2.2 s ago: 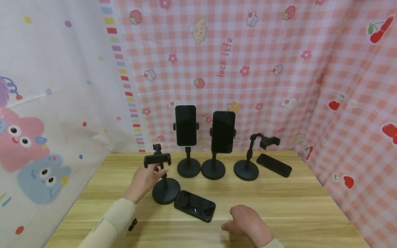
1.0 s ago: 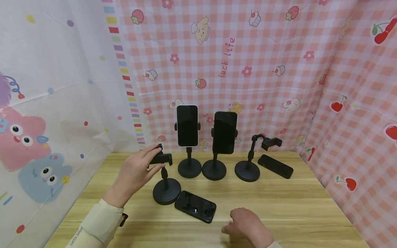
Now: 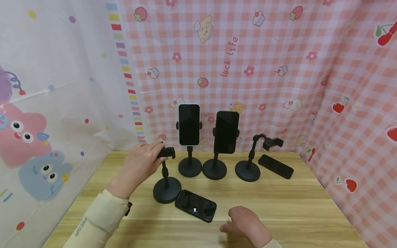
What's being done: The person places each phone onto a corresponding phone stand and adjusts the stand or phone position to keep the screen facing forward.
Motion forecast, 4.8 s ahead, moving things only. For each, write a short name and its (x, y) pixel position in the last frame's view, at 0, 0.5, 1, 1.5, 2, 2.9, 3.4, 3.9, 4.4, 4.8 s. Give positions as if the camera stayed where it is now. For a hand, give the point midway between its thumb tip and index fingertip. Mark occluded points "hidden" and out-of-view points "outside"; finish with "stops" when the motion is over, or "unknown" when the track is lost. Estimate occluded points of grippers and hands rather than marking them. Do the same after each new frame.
left hand: (167, 151) (168, 146) (168, 147) (168, 148) (170, 144) (157, 151) (148, 168) (146, 187) (146, 196) (146, 198)
right hand: (224, 219) (224, 220) (224, 220) (224, 221) (224, 220) (223, 219) (220, 213) (214, 212) (205, 206) (201, 208)

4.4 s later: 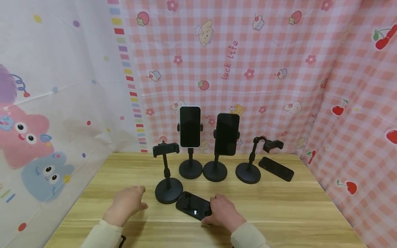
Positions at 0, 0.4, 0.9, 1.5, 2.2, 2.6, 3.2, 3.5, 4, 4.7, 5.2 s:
black smartphone: (197, 207) (196, 207) (196, 208) (197, 211) (198, 211) (199, 212) (200, 213) (200, 215) (200, 209) (200, 197) (197, 188)
left hand: (147, 198) (147, 200) (147, 200) (149, 201) (150, 201) (151, 200) (151, 201) (151, 200) (151, 197) (152, 193) (155, 183)
right hand: (205, 208) (202, 210) (201, 209) (203, 214) (204, 215) (204, 216) (206, 219) (207, 219) (207, 215) (205, 203) (201, 195)

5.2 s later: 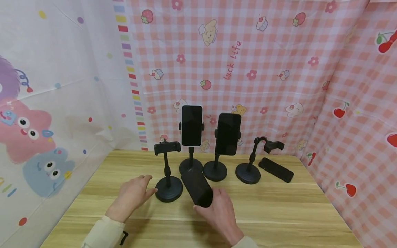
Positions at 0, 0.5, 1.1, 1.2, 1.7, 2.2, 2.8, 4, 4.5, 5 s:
black smartphone: (197, 187) (197, 180) (197, 171) (197, 169) (199, 162) (194, 151) (178, 148) (172, 147) (172, 147) (175, 144)
left hand: (155, 181) (158, 171) (159, 152) (160, 150) (163, 148) (165, 149) (166, 149) (164, 147) (165, 150) (167, 150)
right hand: (202, 194) (200, 187) (200, 179) (200, 177) (201, 170) (194, 161) (179, 157) (171, 157) (171, 156) (175, 153)

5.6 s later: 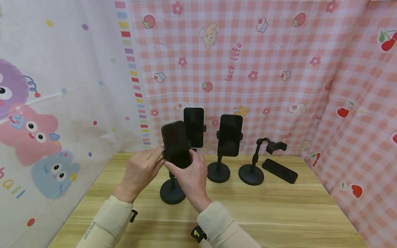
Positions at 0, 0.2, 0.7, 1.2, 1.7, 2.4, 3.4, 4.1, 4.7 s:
black smartphone: (176, 145) (176, 145) (177, 145) (176, 146) (177, 146) (171, 146) (168, 146) (165, 147) (164, 148)
left hand: (167, 152) (166, 152) (165, 151) (169, 152) (169, 154) (164, 150) (160, 150) stops
right hand: (176, 154) (177, 154) (178, 153) (181, 151) (184, 142) (180, 143) (177, 144) (174, 145) (173, 146)

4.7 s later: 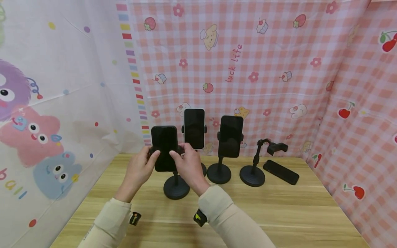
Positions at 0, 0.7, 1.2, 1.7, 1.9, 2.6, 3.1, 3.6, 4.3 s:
left hand: (158, 151) (159, 152) (159, 158) (160, 163) (161, 165) (162, 172) (166, 178) (169, 186) (171, 194)
right hand: (174, 147) (175, 147) (176, 148) (178, 153) (178, 156) (184, 164) (198, 170) (222, 171) (273, 161)

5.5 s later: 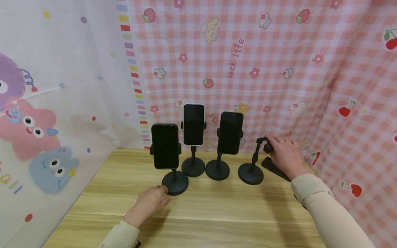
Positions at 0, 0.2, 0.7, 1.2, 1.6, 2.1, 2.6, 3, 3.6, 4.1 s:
black phone stand with angled clamp: (255, 158) (254, 159) (253, 162) (248, 167) (237, 173) (233, 179) (210, 179) (206, 177) stops
right hand: (265, 143) (262, 143) (256, 149) (250, 152) (241, 157) (235, 164) (214, 167) (208, 163) (206, 161) (210, 158)

